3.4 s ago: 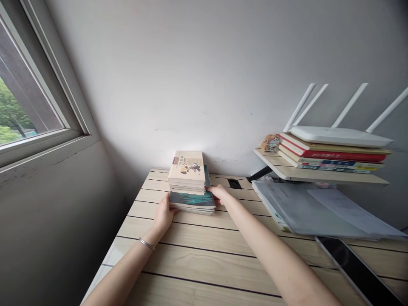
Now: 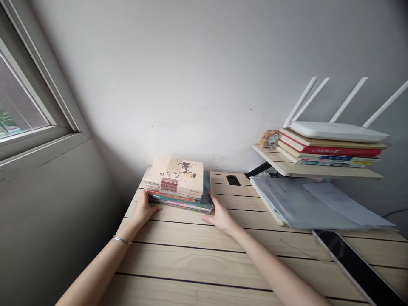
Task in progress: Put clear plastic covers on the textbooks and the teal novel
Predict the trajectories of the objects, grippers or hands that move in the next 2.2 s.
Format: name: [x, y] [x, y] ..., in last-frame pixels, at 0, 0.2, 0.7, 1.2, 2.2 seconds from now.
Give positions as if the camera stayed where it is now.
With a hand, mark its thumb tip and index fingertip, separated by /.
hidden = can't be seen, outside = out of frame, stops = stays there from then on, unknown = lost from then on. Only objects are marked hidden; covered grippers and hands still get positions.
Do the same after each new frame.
stack of beige and teal books: [178, 184] [179, 184] [171, 174] [170, 173] [168, 171]
left hand: [161, 207]/[153, 190] [160, 204]/[153, 192] [156, 193]/[149, 184] [155, 191]/[149, 183] [164, 210]/[161, 204]
right hand: [203, 216]/[207, 189] [203, 213]/[203, 193] [195, 198]/[195, 180] [195, 196]/[194, 179] [228, 229]/[222, 219]

